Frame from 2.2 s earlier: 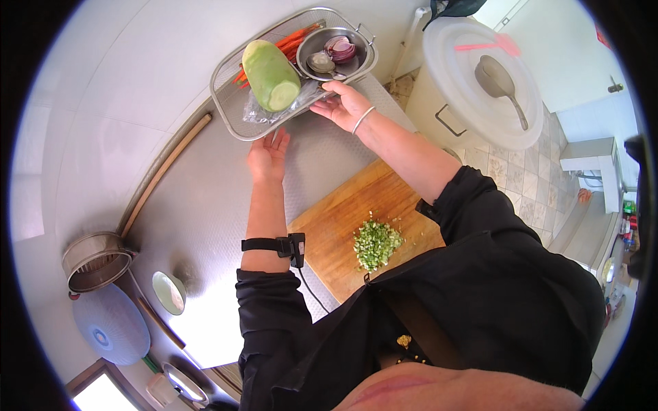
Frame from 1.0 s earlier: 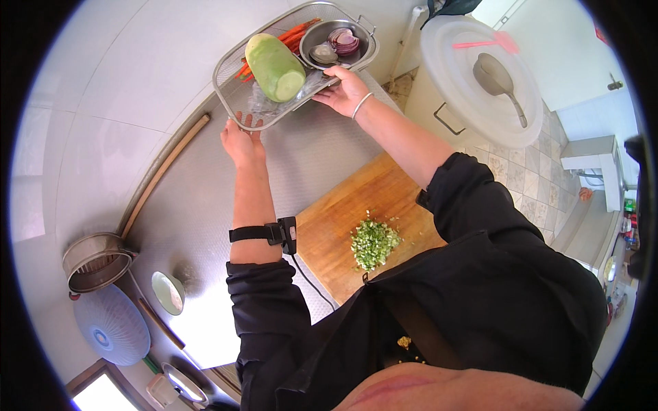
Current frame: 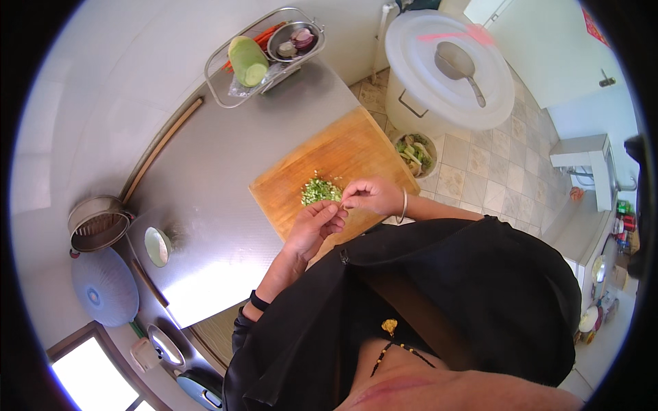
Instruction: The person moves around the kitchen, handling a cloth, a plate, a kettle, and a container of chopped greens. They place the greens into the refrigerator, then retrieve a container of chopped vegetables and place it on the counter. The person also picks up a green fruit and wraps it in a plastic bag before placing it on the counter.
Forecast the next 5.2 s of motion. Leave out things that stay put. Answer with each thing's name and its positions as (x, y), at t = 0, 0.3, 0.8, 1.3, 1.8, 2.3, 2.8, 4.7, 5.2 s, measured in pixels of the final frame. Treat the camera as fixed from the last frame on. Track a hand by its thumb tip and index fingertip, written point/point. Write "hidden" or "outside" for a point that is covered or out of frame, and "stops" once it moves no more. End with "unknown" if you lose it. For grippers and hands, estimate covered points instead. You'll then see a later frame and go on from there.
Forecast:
left hand: (333, 206)/(340, 207) (309, 223)/(318, 220) (295, 236)/(304, 234) (292, 250)/(301, 246) (273, 283)/(286, 276) (285, 342)/(292, 334) (302, 357)/(307, 351) (321, 342)/(325, 335) (316, 337)/(321, 330)
right hand: (348, 202)/(345, 201) (421, 145)/(421, 149) (442, 140)/(441, 144) (435, 135)/(436, 139) (430, 146)/(432, 147) (429, 247)/(426, 240) (438, 265)/(438, 261) (244, 85)/(240, 49) (232, 61)/(254, 30)

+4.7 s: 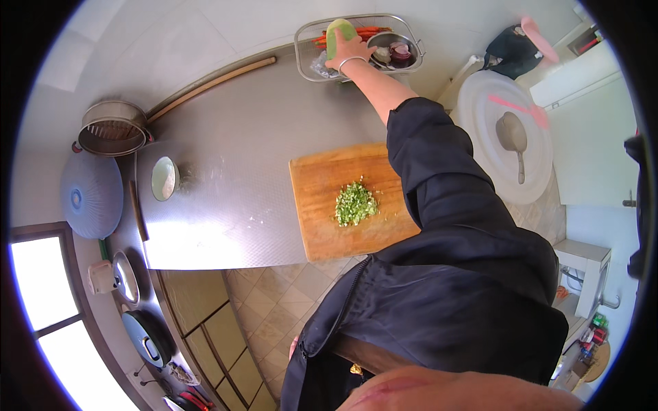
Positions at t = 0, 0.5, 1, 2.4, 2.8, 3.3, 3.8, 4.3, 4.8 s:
large green radish: (340, 35) (339, 37) (335, 26) (283, 370) (322, 389) (458, 387) (517, 375) (510, 395) outside
left hand: (289, 338)/(295, 333) (287, 332)/(293, 327) (289, 332)/(297, 328) (294, 380)/(258, 353) (335, 395)/(295, 372) (449, 402)/(447, 372) (515, 396)/(536, 370) (536, 370)/(543, 356) outside/(519, 406)
right hand: (328, 66)/(340, 31) (330, 38)/(360, 21) (348, 14)/(348, 17) (287, 380)/(270, 342) (333, 403)/(326, 380) (456, 399)/(477, 376) (531, 373)/(530, 358) (519, 403)/(525, 385) outside/(507, 406)

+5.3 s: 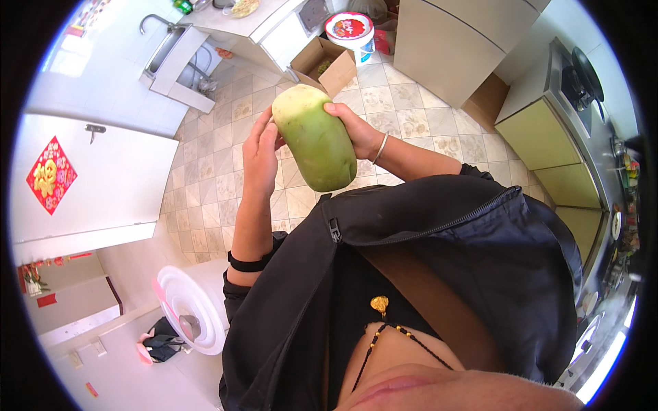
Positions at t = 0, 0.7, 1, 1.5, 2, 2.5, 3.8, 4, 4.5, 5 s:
large green radish: (315, 137) (302, 38) (290, 17) outside outside outside stops
left hand: (269, 126)/(274, 110) (253, 52)/(254, 50) (299, 29)/(292, 5) outside/(330, 0) outside outside outside stops
right hand: (324, 104)/(299, 117) (326, 21)/(306, 33) (317, 12)/(302, 22) outside outside outside outside outside outside unknown

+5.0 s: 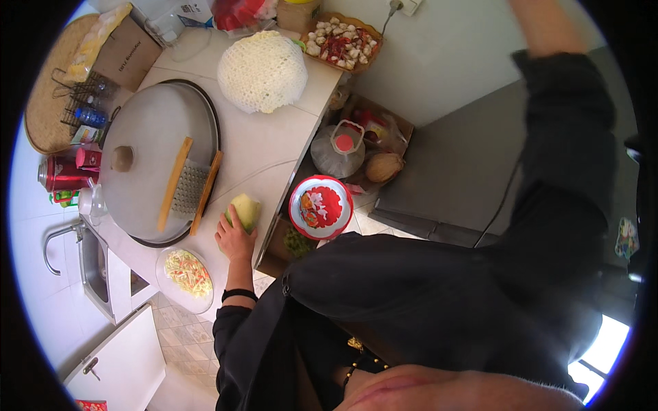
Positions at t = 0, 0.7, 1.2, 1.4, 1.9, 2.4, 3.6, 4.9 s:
large green radish: (244, 213) (244, 216) (244, 218) (244, 218) (243, 218) (243, 215) (240, 226) (240, 226)
clear plastic bag: hidden (272, 6) (270, 8) (270, 7) (285, 7) (282, 35) (299, 269) (309, 299)

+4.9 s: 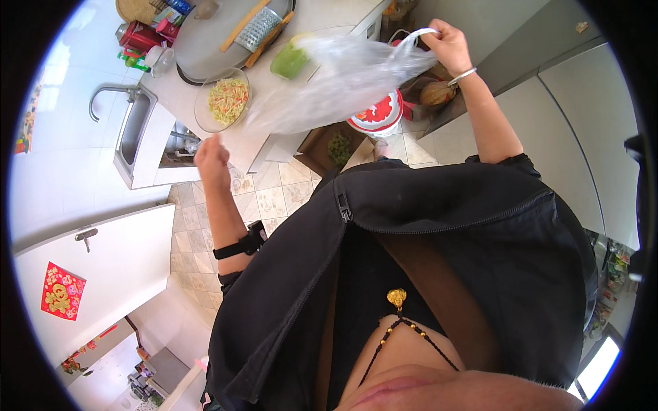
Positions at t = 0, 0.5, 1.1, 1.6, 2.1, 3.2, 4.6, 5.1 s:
large green radish: (293, 57) (293, 57) (293, 57) (298, 50) (296, 58) (313, 12) (404, 37) (383, 91)
clear plastic bag: (339, 80) (367, 115) (384, 89) (414, 74) (415, 60) (364, 55) (340, 54) (351, 68)
left hand: (216, 138)/(219, 150) (366, 119)/(371, 111) (304, 91)/(306, 86) (296, 66)/(272, 46) (304, 70)/(286, 58) (308, 14)/(329, 11) (347, 142)/(355, 142) (354, 76)/(349, 65)
right hand: (422, 34)/(429, 40) (371, 113)/(389, 80) (486, 60)/(473, 73) (426, 89)/(436, 72) (410, 58)/(417, 47) (429, 137)/(425, 142) (436, 34)/(394, 30) (397, 87)/(371, 97)

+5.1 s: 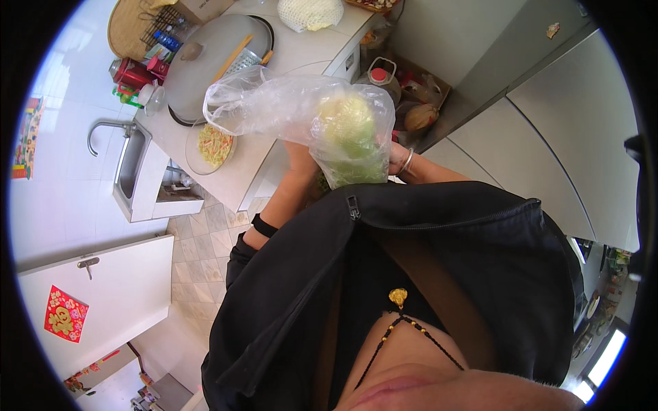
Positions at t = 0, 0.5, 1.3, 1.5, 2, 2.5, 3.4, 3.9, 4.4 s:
large green radish: (350, 136) (372, 126) (367, 144) (368, 142) (311, 170) (282, 169) (291, 144) (307, 135) (307, 130)
clear plastic bag: (319, 115) (317, 122) (349, 151) (353, 151) (306, 172) (268, 165) (293, 140) (306, 132) (307, 126)
left hand: (321, 123)/(317, 112) (224, 142)/(244, 127) (325, 198)/(335, 165) (332, 203)/(339, 185) (300, 152)/(307, 151) (312, 168)/(311, 160) (287, 157)/(275, 159) (301, 149)/(309, 128) (304, 132)/(307, 119)
right hand: (362, 131)/(339, 141) (400, 105)/(356, 115) (391, 125)/(352, 137) (401, 123)/(356, 133) (317, 144)/(304, 165) (312, 162)/(303, 176) (303, 133)/(290, 135) (323, 118)/(301, 133) (321, 114)/(318, 111)

